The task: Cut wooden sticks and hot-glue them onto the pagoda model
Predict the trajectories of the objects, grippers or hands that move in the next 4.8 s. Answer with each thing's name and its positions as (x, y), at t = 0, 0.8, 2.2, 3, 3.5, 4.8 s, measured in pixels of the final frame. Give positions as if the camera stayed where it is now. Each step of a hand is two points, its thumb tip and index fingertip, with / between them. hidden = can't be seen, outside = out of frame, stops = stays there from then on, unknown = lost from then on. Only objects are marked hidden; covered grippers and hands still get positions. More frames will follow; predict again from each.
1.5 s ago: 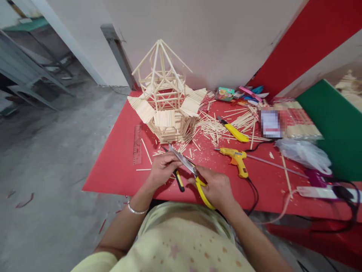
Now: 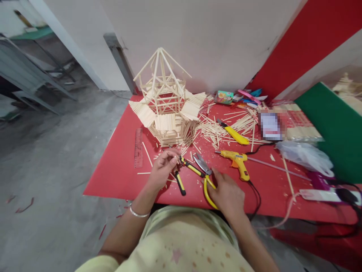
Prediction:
short wooden stick: (177, 157) (161, 142) (155, 129) (155, 127) stops
left hand: (177, 157)/(175, 158) (164, 146)/(164, 146) (153, 134)/(156, 128) (152, 133)/(157, 129) (153, 133)/(158, 131) (152, 133)/(156, 128)
right hand: (211, 181)/(215, 169) (165, 141)/(161, 142) (158, 133)/(156, 127) (158, 132)/(157, 124) stops

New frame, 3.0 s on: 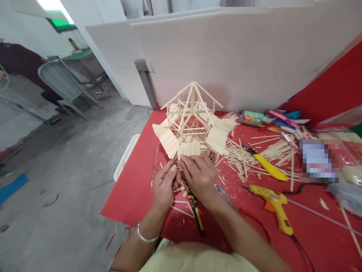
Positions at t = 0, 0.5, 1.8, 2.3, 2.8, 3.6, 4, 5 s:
yellow hot glue gun: (273, 200) (273, 200) (273, 200) (273, 200) (273, 200) (273, 200) (273, 200) (278, 177)
short wooden stick: (179, 158) (178, 158) (179, 157) (178, 157) (178, 157) (177, 163) (195, 183) (181, 177)
left hand: (175, 166)/(180, 159) (176, 166)/(180, 162) (175, 167)/(179, 157) (175, 167)/(177, 157) (176, 169)/(177, 157) (174, 172)/(176, 166) (194, 188)/(192, 194) (183, 183)/(183, 183)
right hand: (182, 164)/(181, 156) (182, 163)/(180, 156) (181, 163)/(180, 155) (180, 165)/(180, 155) (181, 165)/(180, 155) (180, 171)/(177, 162) (198, 199)/(194, 189) (274, 212)/(272, 184)

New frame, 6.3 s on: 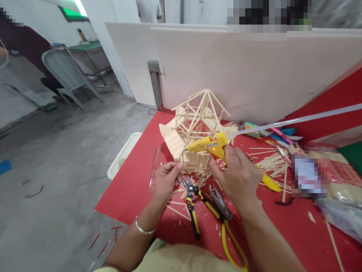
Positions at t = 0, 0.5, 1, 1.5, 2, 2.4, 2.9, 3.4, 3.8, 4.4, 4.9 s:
yellow hot glue gun: (214, 146) (214, 146) (215, 146) (215, 149) (216, 147) (215, 152) (216, 155) (216, 152) (218, 150) stops
right hand: (214, 157)/(223, 145) (214, 157)/(223, 146) (214, 157)/(224, 147) (214, 160)/(224, 149) (214, 159)/(225, 148) (215, 163)/(225, 153) (217, 167)/(225, 157) (215, 164)/(225, 153) (217, 162)/(226, 151) (214, 160)/(224, 151) (214, 160)/(224, 151)

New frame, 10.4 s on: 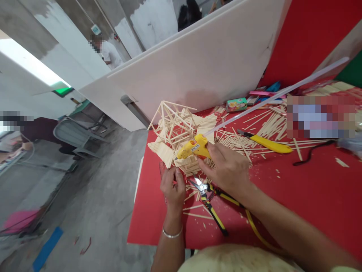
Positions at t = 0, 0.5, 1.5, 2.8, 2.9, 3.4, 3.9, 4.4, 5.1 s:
yellow hot glue gun: (197, 147) (193, 145) (197, 145) (203, 148) (202, 148) (195, 147) (203, 152) (201, 145) (202, 144)
right hand: (202, 157)/(207, 145) (198, 155)/(201, 143) (202, 157)/(206, 144) (206, 159)/(212, 147) (205, 158)/(211, 145) (202, 158)/(204, 144) (208, 162)/(212, 149) (206, 156)/(210, 142) (207, 154)/(212, 141)

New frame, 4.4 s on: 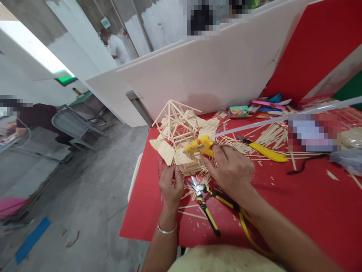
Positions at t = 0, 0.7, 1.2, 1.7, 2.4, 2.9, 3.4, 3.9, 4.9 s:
yellow hot glue gun: (203, 146) (204, 144) (211, 151) (212, 149) (214, 153) (216, 169) (206, 178) (204, 188) (207, 179)
right hand: (207, 157)/(213, 144) (208, 155)/(214, 142) (215, 162)/(222, 149) (214, 159)/(223, 147) (217, 164)/(224, 150) (222, 170)/(223, 167) (216, 176)/(209, 169) (213, 183)/(206, 177) (217, 177)/(208, 170)

